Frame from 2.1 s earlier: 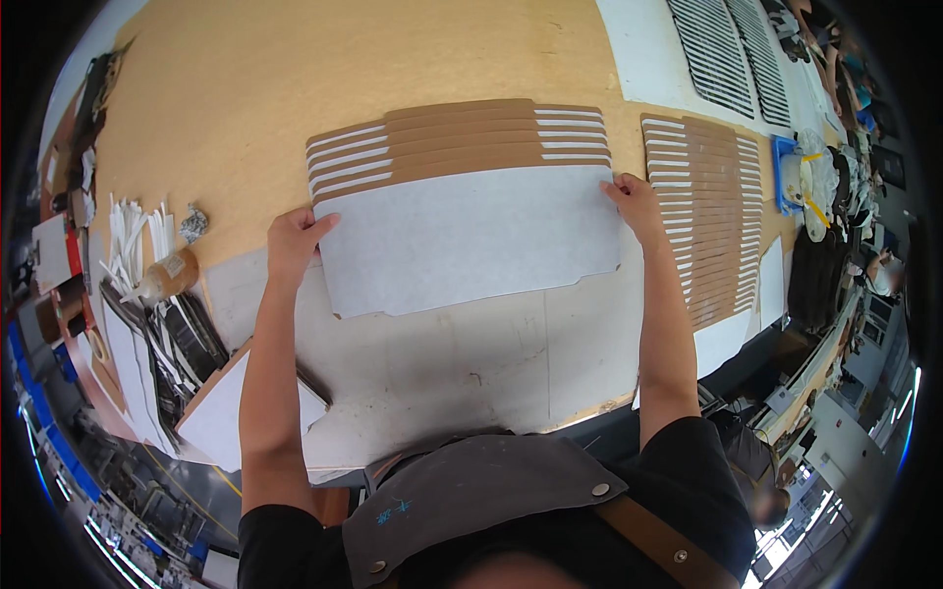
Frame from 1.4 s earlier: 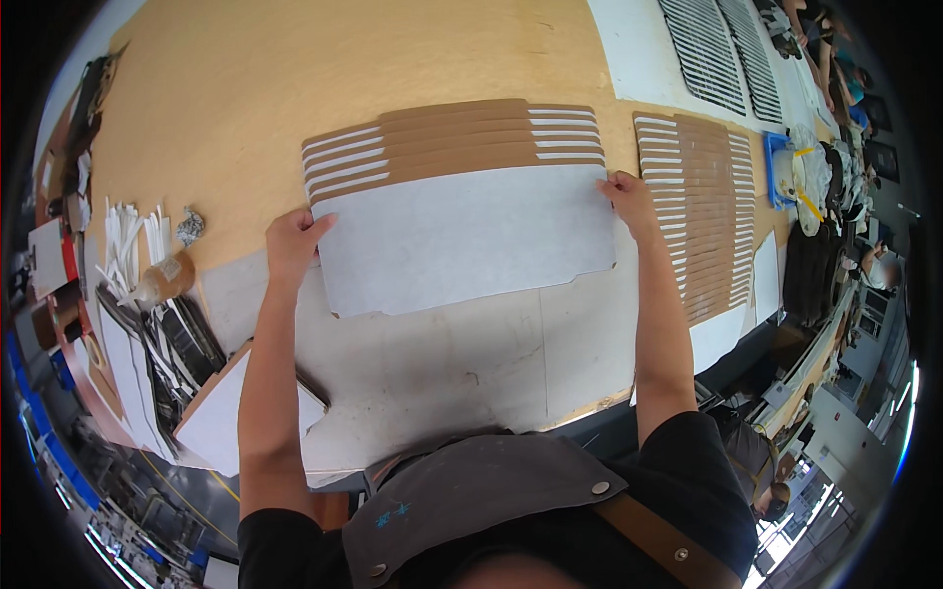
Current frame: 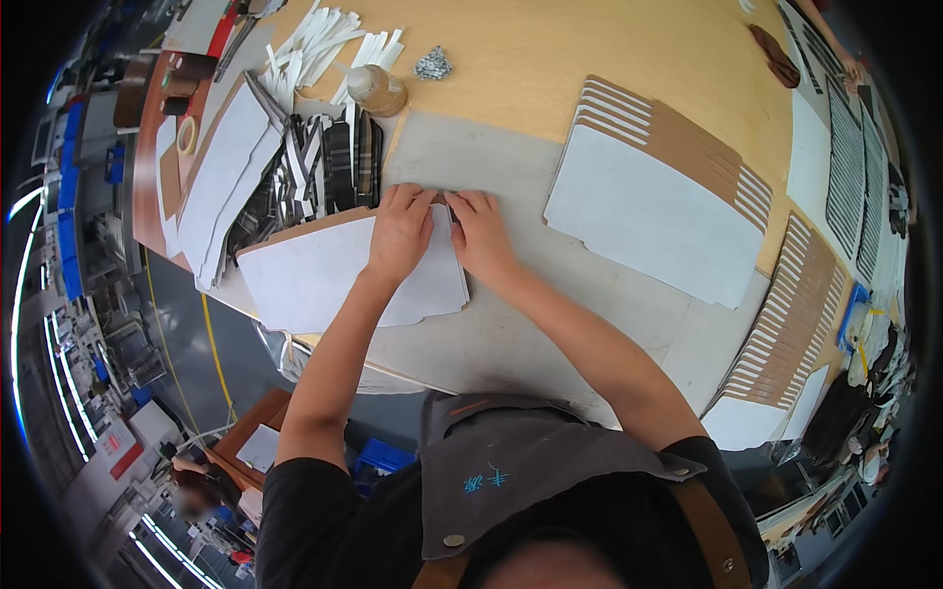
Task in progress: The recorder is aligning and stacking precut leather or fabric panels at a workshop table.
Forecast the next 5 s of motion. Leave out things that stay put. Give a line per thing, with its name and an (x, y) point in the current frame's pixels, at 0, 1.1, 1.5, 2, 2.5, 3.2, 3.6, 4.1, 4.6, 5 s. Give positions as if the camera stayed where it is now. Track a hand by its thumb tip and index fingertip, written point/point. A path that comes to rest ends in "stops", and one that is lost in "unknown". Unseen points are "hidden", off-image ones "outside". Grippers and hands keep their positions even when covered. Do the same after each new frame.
white panel with brown edge: (348, 269) (337, 270) (338, 270) (337, 271) (336, 270) (405, 279) (656, 249) (660, 232) stops
left hand: (424, 212)/(433, 193) (416, 222)/(424, 204) (421, 229)/(420, 210) (421, 222)/(422, 213) (419, 227)/(418, 223) (280, 280)/(274, 266) (559, 164)/(555, 157) (559, 155)/(537, 160) (565, 159)/(546, 160) (555, 164)/(532, 174)
right hand: (458, 226)/(449, 198) (442, 229)/(434, 215) (437, 227)/(437, 213) (443, 220)/(440, 211) (453, 208)/(457, 192) (504, 257)/(501, 254) (739, 268)/(734, 263) (738, 252)/(736, 261) (739, 254)/(741, 267) (737, 256)/(740, 268)

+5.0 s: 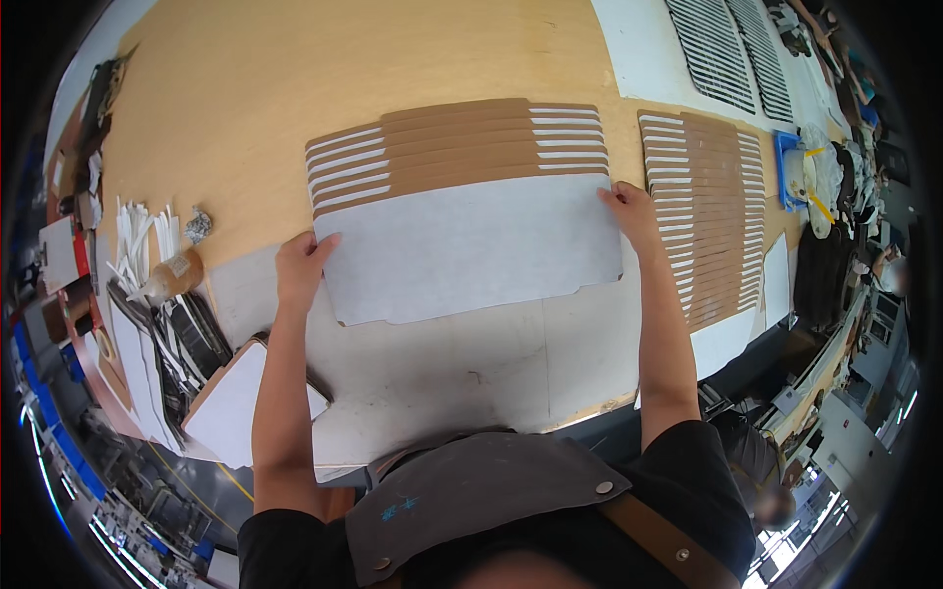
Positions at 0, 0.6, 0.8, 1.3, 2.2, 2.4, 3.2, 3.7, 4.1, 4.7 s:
white panel with brown edge: (471, 244) (469, 245) (470, 243) (472, 240) (452, 242) (452, 242) (452, 242) hidden hidden hidden
white panel with brown edge: (236, 405) (236, 405) (236, 405) (236, 405) (238, 415) (235, 421) (445, 285) (473, 255) stops
left hand: (338, 237)/(324, 259) (338, 237)/(321, 261) (341, 234)/(326, 258) (347, 238)/(330, 258) (265, 344)/(258, 336) (268, 356)/(256, 349) (317, 271)/(314, 285) (335, 235)/(325, 255) stops
right hand: (601, 194)/(612, 203) (602, 195)/(612, 201) (606, 195)/(614, 201) (609, 191)/(615, 197) (316, 328)/(301, 316) (288, 349)/(279, 339) (608, 203)/(614, 219) (609, 200)/(619, 211) (606, 202)/(615, 209) (603, 199)/(611, 205)

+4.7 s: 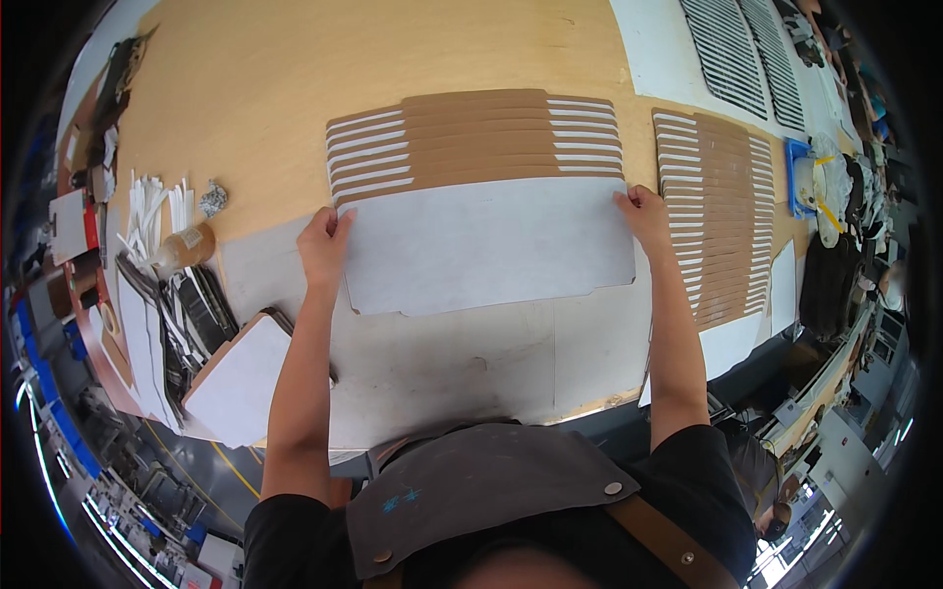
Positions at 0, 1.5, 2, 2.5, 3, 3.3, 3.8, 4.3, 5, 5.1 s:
white panel with brown edge: (488, 240) (495, 225) (513, 211) (454, 249) (454, 249) (454, 249) hidden hidden hidden hidden
white panel with brown edge: (245, 380) (245, 380) (251, 384) (245, 391) (257, 394) (311, 359) (485, 252) stops
left hand: (350, 213)/(337, 229) (280, 323)/(264, 303) (278, 312)/(272, 302) (264, 319)/(262, 316) (246, 372)/(232, 357) (232, 389)/(227, 386) (378, 222)/(368, 216) (358, 228)/(343, 247) (354, 227)/(334, 251) (355, 227)/(334, 251)
right hand: (616, 195)/(624, 202) (624, 180)/(629, 187) (639, 174)/(642, 178) (368, 273)/(360, 258) (278, 358)/(298, 356) (400, 277)/(408, 294) (627, 199)/(621, 208) (618, 204)/(619, 212) (616, 201)/(622, 205) (617, 201)/(622, 205)

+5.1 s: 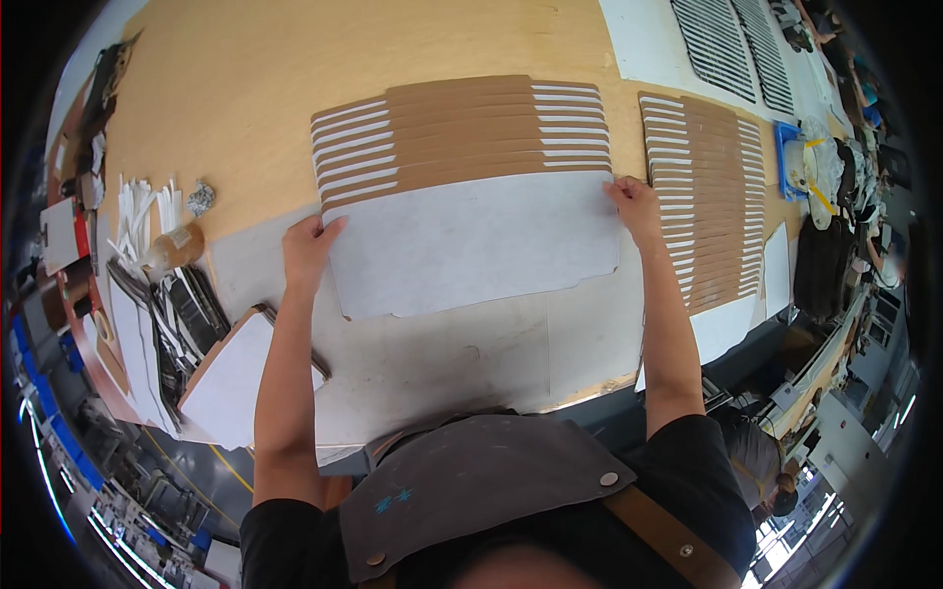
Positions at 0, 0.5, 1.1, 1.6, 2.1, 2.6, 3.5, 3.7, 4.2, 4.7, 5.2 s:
white panel with brown edge: (474, 239) (476, 238) (477, 237) (475, 239) (473, 237) (487, 219) (445, 242) stops
white panel with brown edge: (236, 378) (236, 378) (236, 378) (236, 378) (236, 378) (236, 378) (241, 395) (236, 397) (233, 401) stops
left hand: (344, 219)/(323, 244) (346, 222)/(332, 241) (349, 222)/(334, 240) (349, 224)/(332, 243) (351, 225)/(331, 243) (263, 301)/(252, 283) (250, 346)/(241, 335) (251, 346)/(241, 337) (245, 347)/(236, 335) (247, 344)/(240, 334) (249, 356)/(244, 355)
right hand: (606, 185)/(612, 189) (613, 186)/(618, 194) (610, 187)/(616, 194) (608, 185)/(612, 193) (609, 181)/(613, 189) (611, 189)/(617, 162) (275, 338)/(288, 332) (271, 343)/(293, 343) (258, 335)/(273, 351) (255, 334)/(269, 348) (250, 324)/(250, 311)

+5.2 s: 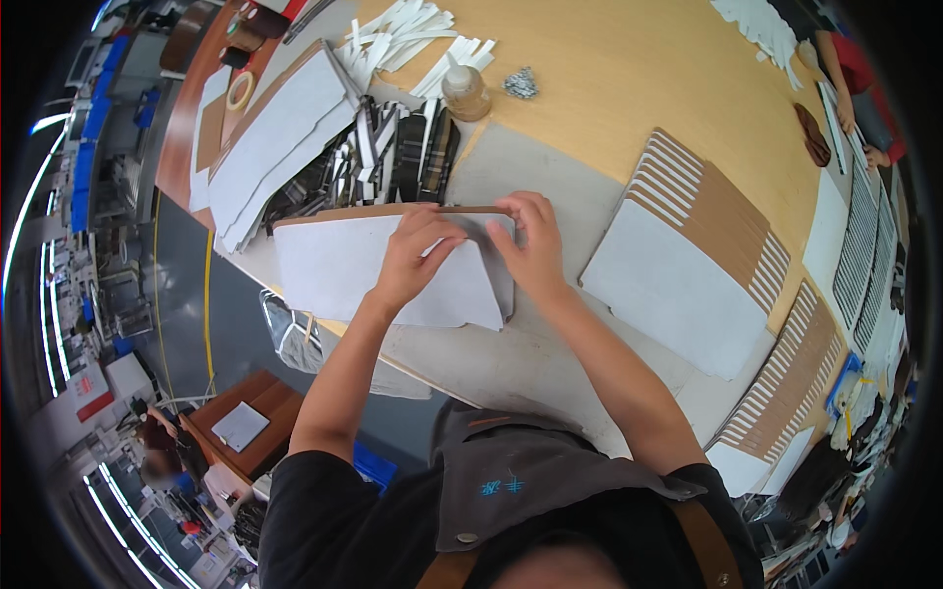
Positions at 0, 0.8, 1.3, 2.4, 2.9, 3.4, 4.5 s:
white panel with brown edge: (380, 272) (640, 317) (683, 309) (686, 311) (686, 309) (683, 306) (702, 311)
left hand: (456, 241)/(457, 237) (563, 251)/(556, 235) (618, 226)/(603, 218) (613, 222)/(591, 215) (602, 223)/(584, 231) (600, 226)/(578, 231) (526, 274)/(532, 268)
right hand: (494, 217)/(503, 207) (738, 335)/(730, 334) (745, 327)/(741, 327) (743, 332)/(742, 338) (747, 334)/(744, 339) (747, 332)/(744, 341) (496, 306)/(511, 266)

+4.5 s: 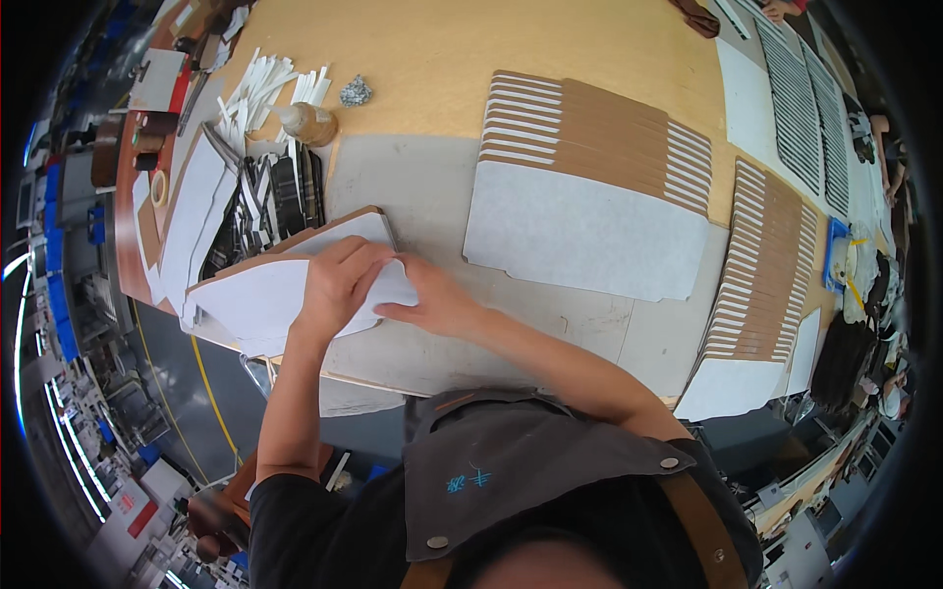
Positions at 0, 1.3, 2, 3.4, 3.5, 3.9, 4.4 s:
white panel with brown edge: (290, 300) (560, 259) (570, 258) (564, 262) stops
left hand: (384, 262)/(385, 255) (472, 195)/(454, 205) (485, 198)/(462, 207) (507, 177)/(507, 165) (505, 176)/(506, 165) (501, 177)/(495, 168) (466, 185)/(454, 199)
right hand: (382, 300)/(386, 259) (688, 239)/(692, 254) (692, 242)/(695, 251) (681, 221)/(687, 208) (680, 219)/(687, 209) (689, 224)/(699, 227) (689, 237)/(694, 252)

